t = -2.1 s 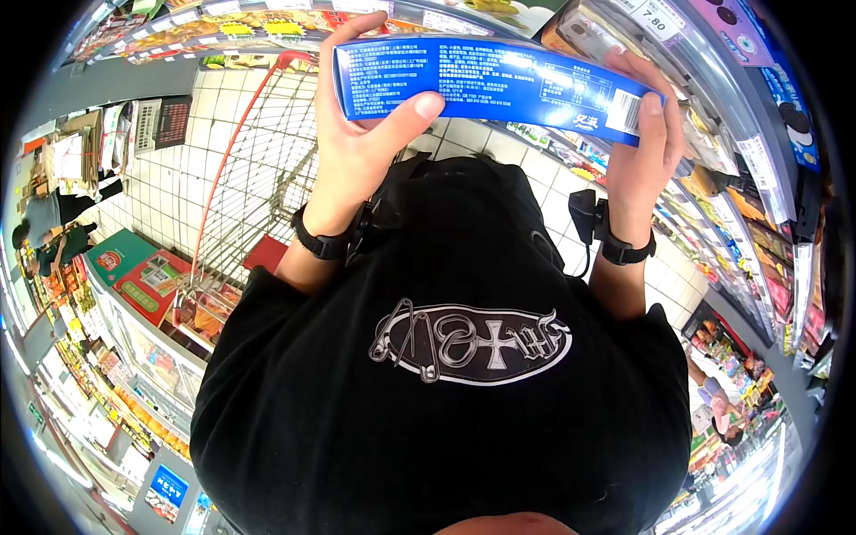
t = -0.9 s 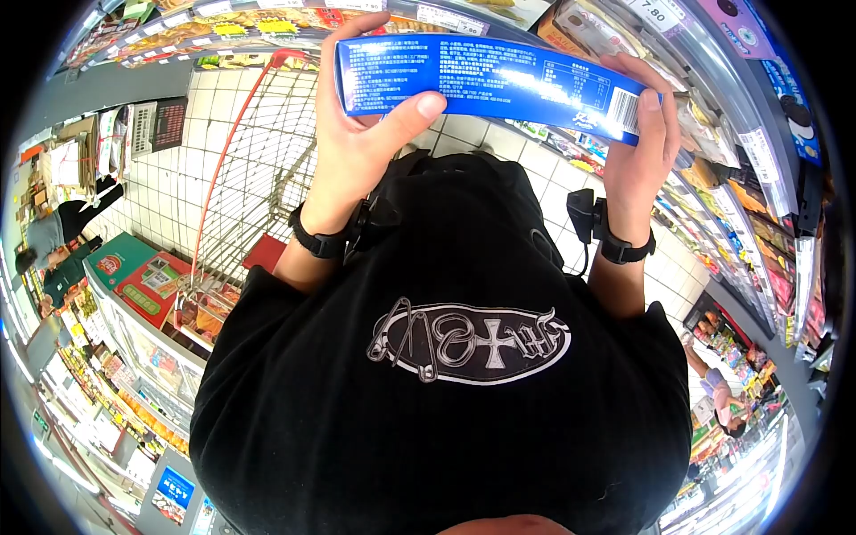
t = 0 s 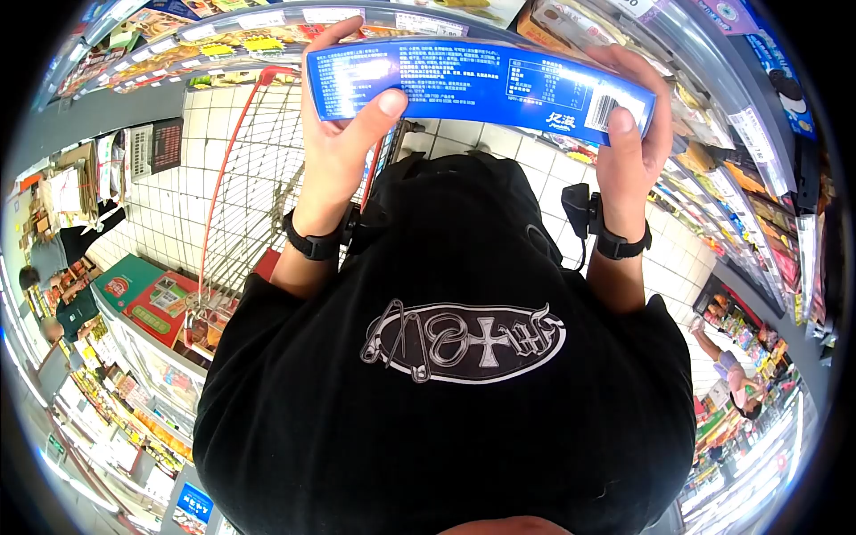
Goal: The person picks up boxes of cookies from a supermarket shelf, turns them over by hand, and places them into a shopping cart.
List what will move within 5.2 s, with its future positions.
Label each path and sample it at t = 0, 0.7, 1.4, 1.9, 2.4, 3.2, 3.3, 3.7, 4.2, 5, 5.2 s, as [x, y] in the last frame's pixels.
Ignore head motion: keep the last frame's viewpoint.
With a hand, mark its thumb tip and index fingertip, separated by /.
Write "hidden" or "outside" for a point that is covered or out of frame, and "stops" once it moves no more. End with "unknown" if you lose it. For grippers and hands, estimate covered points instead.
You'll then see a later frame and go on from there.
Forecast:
blue and purple Oreo box: [481, 80] [472, 64] [492, 69] [471, 65] [468, 71] [398, 105] [398, 118] [391, 114] [429, 76] [505, 112] [489, 83]
left hand: [399, 98]/[359, 22] [410, 96]/[351, 18] [410, 173]/[415, 139] [347, 115]/[330, 40] [330, 81]/[328, 31] [336, 69]/[345, 33] [381, 89]/[383, 40] [358, 91]/[354, 47] [455, 129]/[426, 56] [438, 173]/[448, 84] [389, 123]/[386, 55]
right hand: [623, 109]/[618, 51] [593, 84]/[615, 29] [602, 65]/[590, 30] [588, 80]/[593, 53] [577, 99]/[598, 73] [488, 196]/[496, 177] [471, 198]/[461, 167] [454, 178]/[446, 89] [459, 158]/[471, 57] [557, 79]/[569, 31] [610, 79]/[614, 49]

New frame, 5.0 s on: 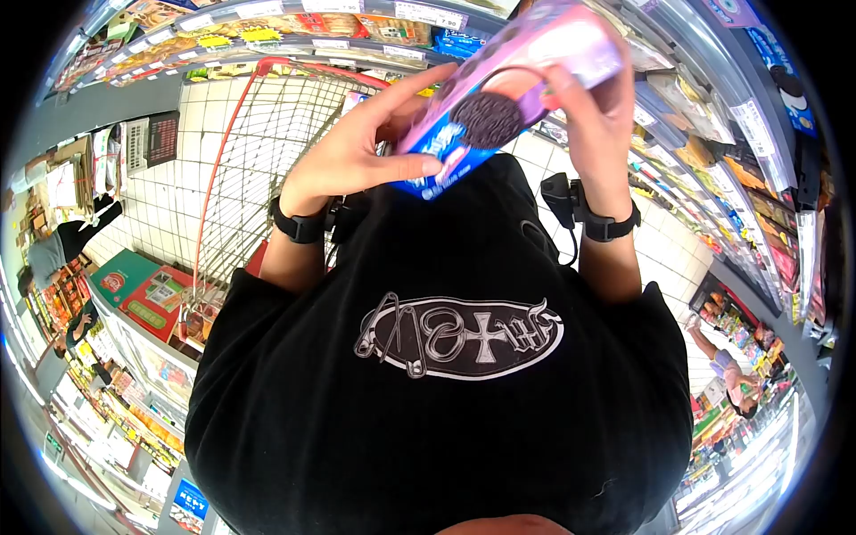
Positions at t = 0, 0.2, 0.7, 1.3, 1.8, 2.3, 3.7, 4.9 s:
blue and purple Oreo box: [506, 96] [489, 67] [456, 58] [458, 59] [466, 51] [473, 65] [522, 94] [618, 127]
left hand: [437, 157]/[447, 68] [387, 106]/[384, 39] [310, 62]/[322, 25] [308, 63]/[327, 28] [321, 80]/[333, 25] [320, 71]/[340, 34] [429, 96]/[435, 75] [567, 123]/[542, 99]
right hand: [559, 63]/[571, 17] [612, 66]/[616, 37] [582, 71]/[585, 29] [544, 96]/[592, 28] [554, 96]/[594, 36] [571, 99]/[619, 42] [616, 96]/[613, 67] [688, 128]/[673, 105]

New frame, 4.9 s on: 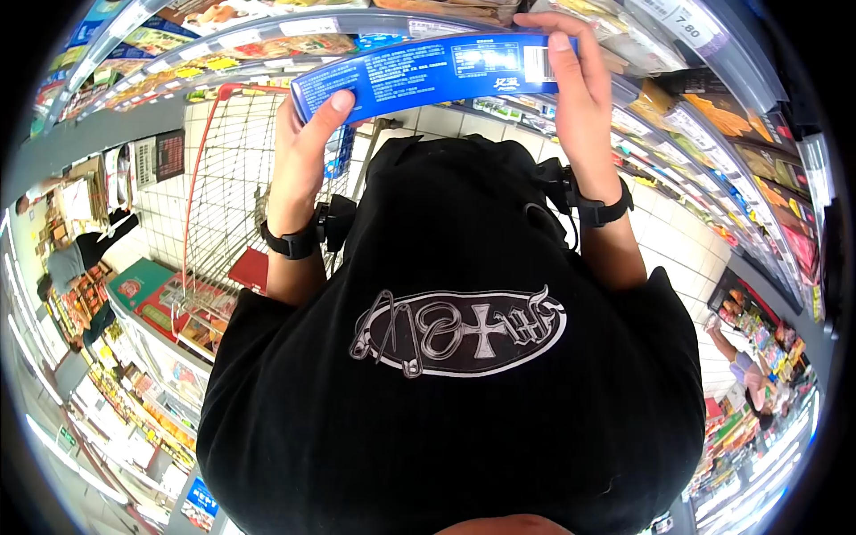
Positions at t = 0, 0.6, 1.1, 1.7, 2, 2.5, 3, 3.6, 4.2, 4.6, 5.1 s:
blue and purple Oreo box: [435, 72] [431, 81] [363, 82] [298, 62] [282, 85] [246, 116] [283, 116] [327, 84] [227, 182] [241, 178] [289, 150]
left hand: [341, 92]/[354, 76] [307, 115]/[343, 76] [246, 122]/[294, 83] [226, 67]/[273, 66] [240, 79]/[275, 78] [273, 101]/[287, 73] [269, 133]/[292, 70] [329, 149]/[314, 59] [235, 195]/[236, 182] [245, 179]/[254, 171] [284, 167]/[292, 168]
right hand: [555, 38]/[533, 20] [577, 43]/[546, 19] [516, 31]/[488, 13] [337, 100]/[359, 0] [281, 131]/[271, 38] [266, 149]/[252, 77] [303, 142]/[287, 83] [340, 113]/[357, 35] [223, 138]/[214, 113] [250, 176]/[240, 166] [282, 133]/[282, 128]

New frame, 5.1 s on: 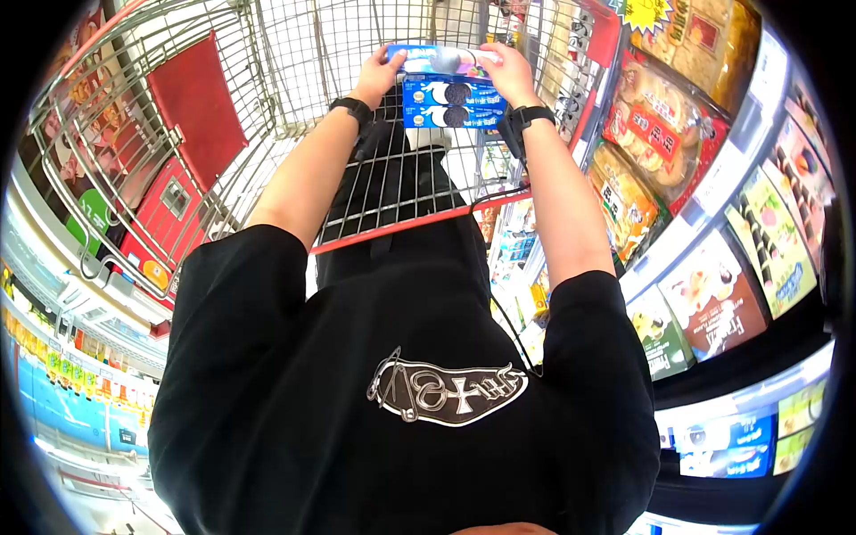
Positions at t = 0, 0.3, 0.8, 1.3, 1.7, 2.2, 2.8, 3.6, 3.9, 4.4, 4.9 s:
blue and purple Oreo box: [441, 60] [449, 65] [459, 93] stops
blue and purple Oreo box: [646, 431] [646, 431] [646, 431] [646, 431] [646, 431] [650, 435] [602, 442] [596, 391] stops
left hand: [406, 52]/[397, 46] [423, 66]/[403, 53] [435, 63]/[419, 46] [613, 375]/[621, 363] [630, 459]/[638, 463] [637, 442]/[656, 460] [614, 447]/[650, 474] [610, 428]/[637, 399] [593, 431]/[634, 403] [584, 430]/[632, 407] [578, 423]/[632, 400]
right hand: [477, 58]/[481, 48] [472, 64]/[485, 49] [567, 153]/[573, 128] [590, 394]/[595, 393] [594, 452]/[602, 453] [617, 444]/[627, 448] [594, 454]/[605, 453] [574, 409]/[603, 407] [574, 409]/[599, 400] [570, 402]/[597, 403] [570, 401]/[598, 402]

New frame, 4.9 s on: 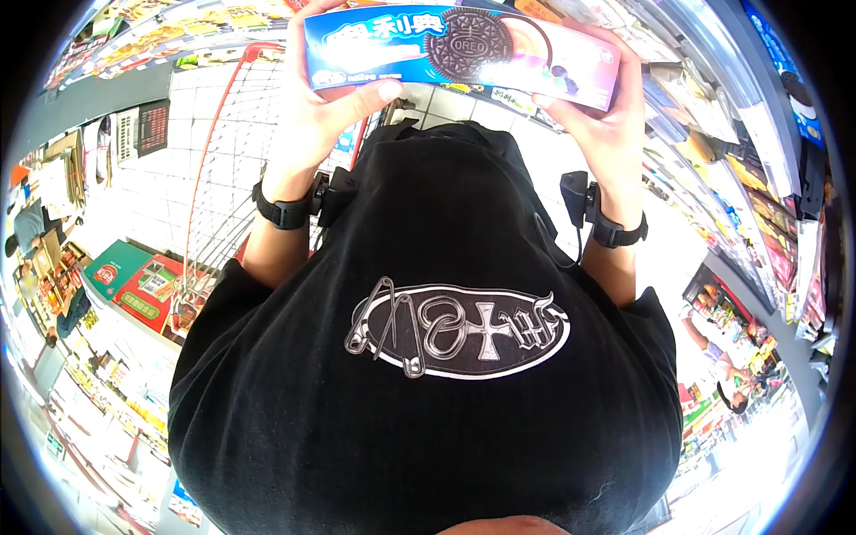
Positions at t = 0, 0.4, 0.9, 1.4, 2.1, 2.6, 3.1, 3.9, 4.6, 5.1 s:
blue and purple Oreo box: [465, 47] [470, 50] [469, 53] [466, 57] [463, 54] [487, 80] [515, 78] [482, 69] [473, 63] [485, 54]
left hand: [404, 90]/outside [405, 92]/outside [382, 83]/[349, 2] [402, 95]/outside [337, 77]/[273, 3] [352, 85]/[333, 4] [406, 112]/[387, 34] [389, 99]/[355, 12] [346, 39]/[370, 28] [363, 46]/[389, 33]
right hand: [534, 94]/[585, 28] [537, 98]/[587, 34] [545, 115]/[611, 34] [550, 120]/[615, 45] [563, 117]/[615, 68] [574, 149]/[649, 96] [584, 153]/[666, 95] [572, 144]/[631, 76] [592, 138]/[595, 55] [601, 87]/[571, 68]

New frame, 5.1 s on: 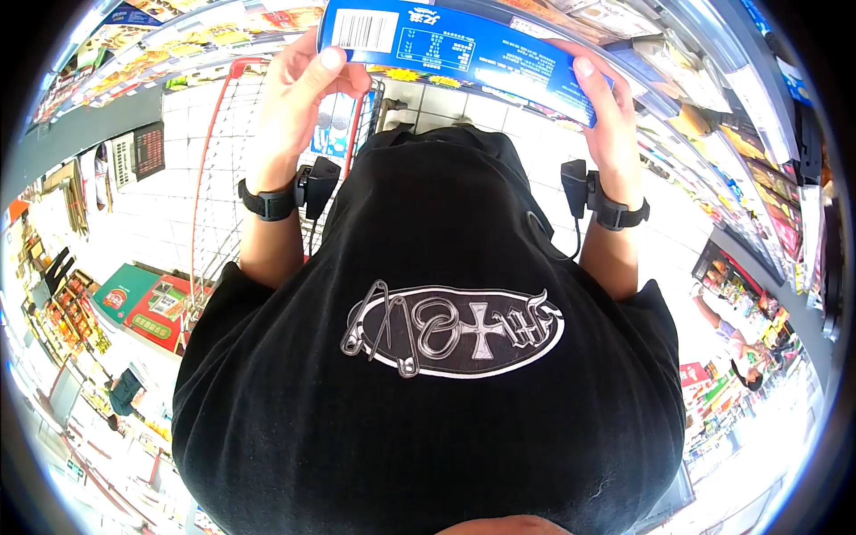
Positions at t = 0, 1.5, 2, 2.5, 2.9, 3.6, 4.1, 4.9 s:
blue and purple Oreo box: [461, 47] [477, 41] [448, 44] [461, 45] [475, 46] [474, 50] [477, 59] [471, 50]
left hand: [334, 53]/[361, 37] [375, 93]/[360, 8] [314, 54]/[317, 12] [316, 66]/[325, 6] [338, 69]/[343, 11] [342, 70]/[347, 14] [338, 69]/[345, 13] [329, 52]/[343, 10]
right hand: [579, 65]/[548, 50] [566, 66]/[576, 21] [593, 54]/[579, 16] [620, 58]/[584, 21] [625, 59]/[580, 25] [605, 64]/[584, 31] [602, 74]/[596, 31] [593, 71]/[577, 40]

